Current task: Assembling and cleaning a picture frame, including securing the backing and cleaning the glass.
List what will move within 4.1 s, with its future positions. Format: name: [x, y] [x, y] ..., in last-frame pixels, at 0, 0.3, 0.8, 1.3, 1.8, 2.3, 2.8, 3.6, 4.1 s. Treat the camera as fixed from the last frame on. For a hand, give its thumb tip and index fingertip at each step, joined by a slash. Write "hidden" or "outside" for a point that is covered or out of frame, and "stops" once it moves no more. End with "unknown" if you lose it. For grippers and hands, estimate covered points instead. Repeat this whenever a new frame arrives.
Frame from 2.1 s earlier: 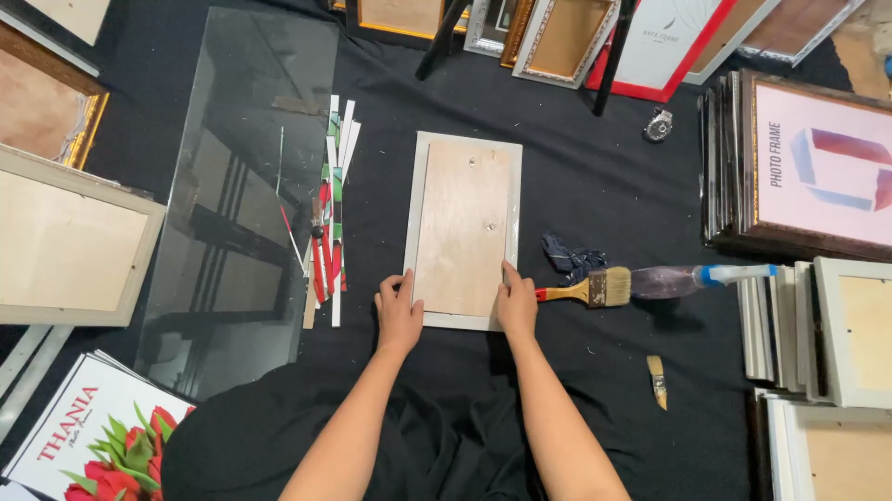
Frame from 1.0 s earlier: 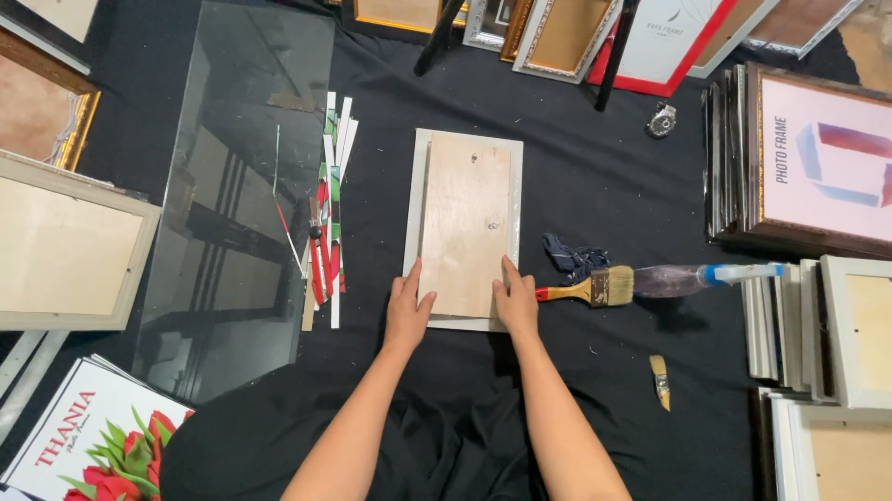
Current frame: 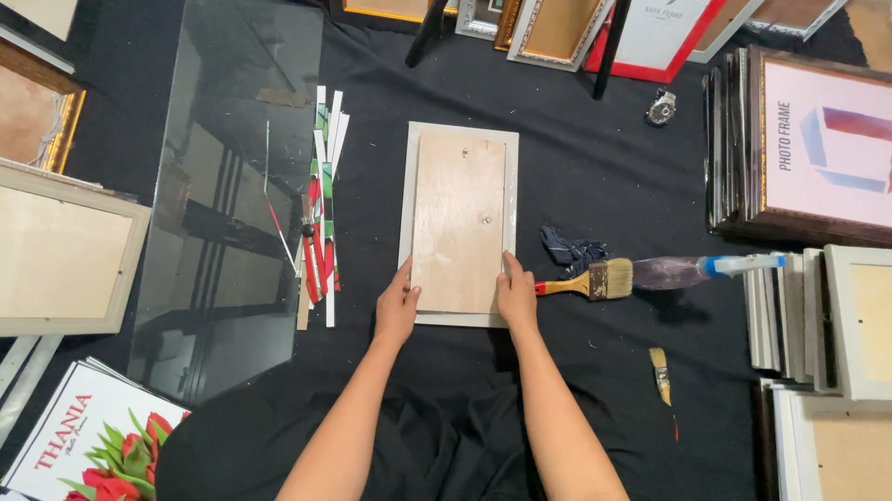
left hand: [416, 288]/[408, 259] [420, 290]/[411, 261] [433, 295]/[411, 260] [433, 297]/[410, 261] [433, 301]/[411, 261] [436, 240]/[410, 211] [443, 173]/[421, 132] [442, 148]/[452, 137] [439, 158]/[451, 137]

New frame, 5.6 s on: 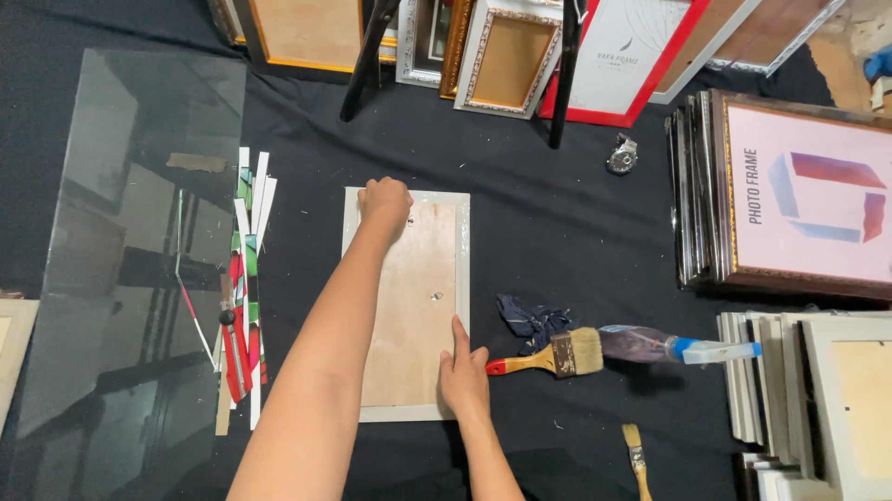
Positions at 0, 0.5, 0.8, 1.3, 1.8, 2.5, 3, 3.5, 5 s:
left hand: [394, 222]/[408, 207] [393, 205]/[404, 210] [398, 209]/[403, 204] [395, 201]/[399, 206] [388, 193]/[397, 196] [405, 195]/[397, 194] [397, 195]/[394, 192] [376, 225]/[360, 201] [364, 251]/[373, 241]

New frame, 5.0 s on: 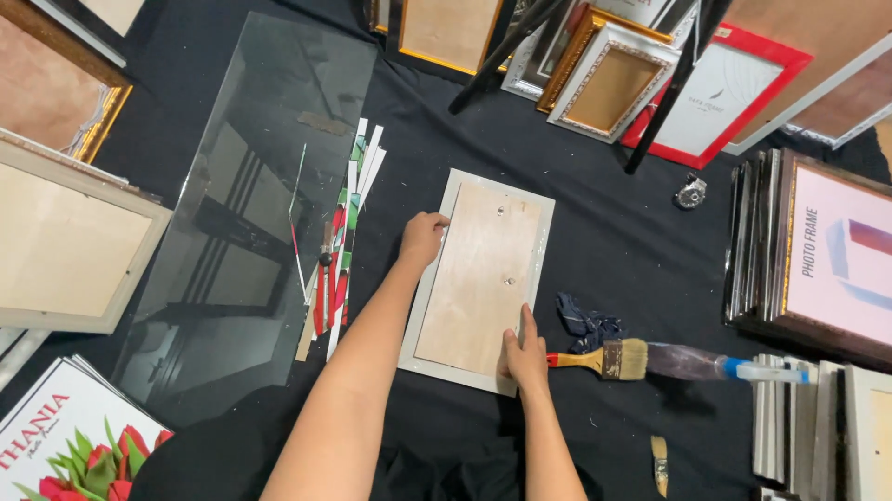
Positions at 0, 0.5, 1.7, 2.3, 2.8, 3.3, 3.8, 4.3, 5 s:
left hand: [438, 228]/[447, 222] [444, 231]/[450, 221] [447, 224]/[443, 220] [428, 265]/[428, 260] [431, 282]/[428, 276] [431, 308]/[420, 285] [424, 313]/[421, 284] [421, 285]/[422, 273] [433, 289]/[439, 256]

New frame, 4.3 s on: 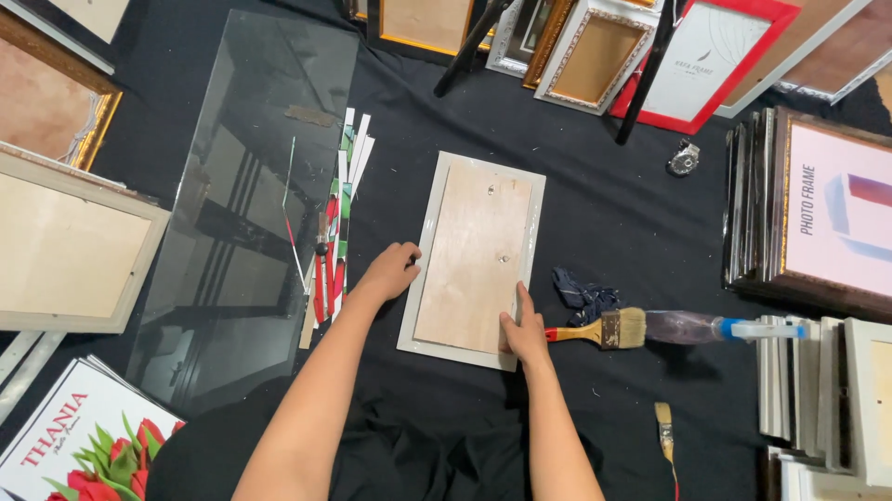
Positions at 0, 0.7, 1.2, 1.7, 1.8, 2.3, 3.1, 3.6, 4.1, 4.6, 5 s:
left hand: [416, 269]/[417, 258] [428, 273]/[433, 240] [431, 316]/[425, 278] [432, 313]/[425, 279] [433, 309]/[425, 280] [433, 306]/[422, 278] [448, 363]/[453, 340] [458, 354]/[454, 344] [441, 344]/[442, 335] [423, 313]/[426, 295] [417, 311]/[419, 294]
right hand: [505, 313]/[521, 285] [505, 317]/[517, 286] [496, 319]/[518, 286] [483, 329]/[516, 288] [479, 337]/[516, 288] [481, 334]/[518, 290] [479, 340]/[492, 299] [479, 340]/[490, 301] [478, 339]/[492, 302] [476, 342]/[516, 297] [487, 328]/[510, 306]

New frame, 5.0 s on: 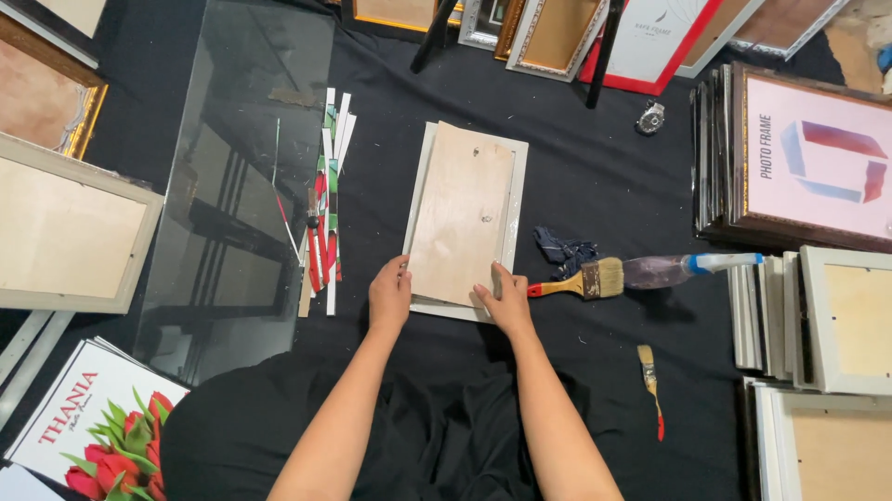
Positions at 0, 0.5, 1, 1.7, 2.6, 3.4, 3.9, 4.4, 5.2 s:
left hand: [407, 273]/[408, 258] [408, 274]/[410, 260] [424, 269]/[416, 250] [418, 266]/[408, 249] [419, 267]/[405, 246] [408, 270]/[410, 241] [419, 291]/[419, 231] [457, 307]/[461, 259] [472, 236]/[472, 207]
right hand: [474, 287]/[495, 266] [476, 288]/[491, 262] [499, 274]/[520, 256] [493, 275]/[497, 253] [491, 276]/[500, 251] [492, 276]/[498, 252] [491, 276]/[499, 253] [479, 281]/[494, 253] [481, 289]/[491, 253]

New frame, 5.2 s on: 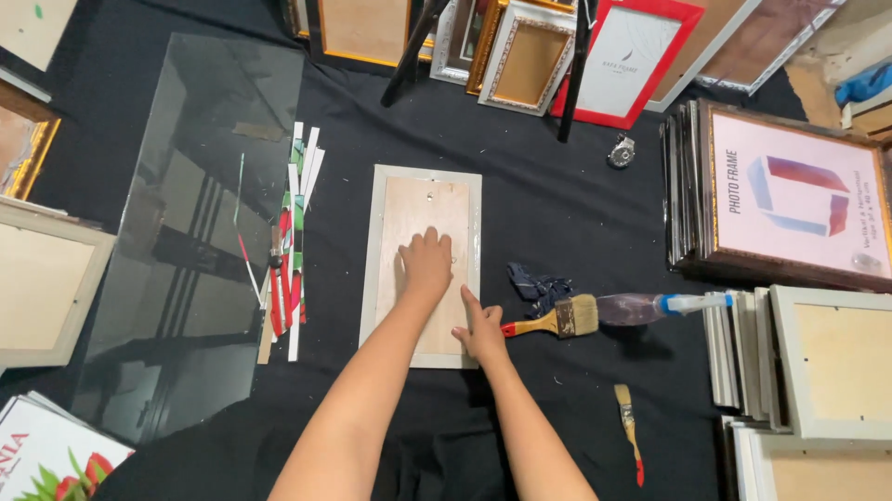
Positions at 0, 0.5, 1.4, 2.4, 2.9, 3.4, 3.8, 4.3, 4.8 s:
left hand: [444, 275]/[444, 246] [450, 257]/[450, 189] [444, 257]/[459, 195] [370, 353]/[342, 315] [362, 362]/[341, 324] [426, 369]/[406, 321] [453, 333]/[435, 292] [342, 308]/[336, 297] [298, 284]/[291, 264]
right hand: [454, 329]/[464, 291] [457, 335]/[464, 294] [454, 333]/[462, 291] [473, 321]/[490, 294] [492, 328]/[494, 312] [460, 385]/[457, 364] [432, 388]/[430, 363] [530, 336]/[529, 330] [501, 338]/[497, 322]

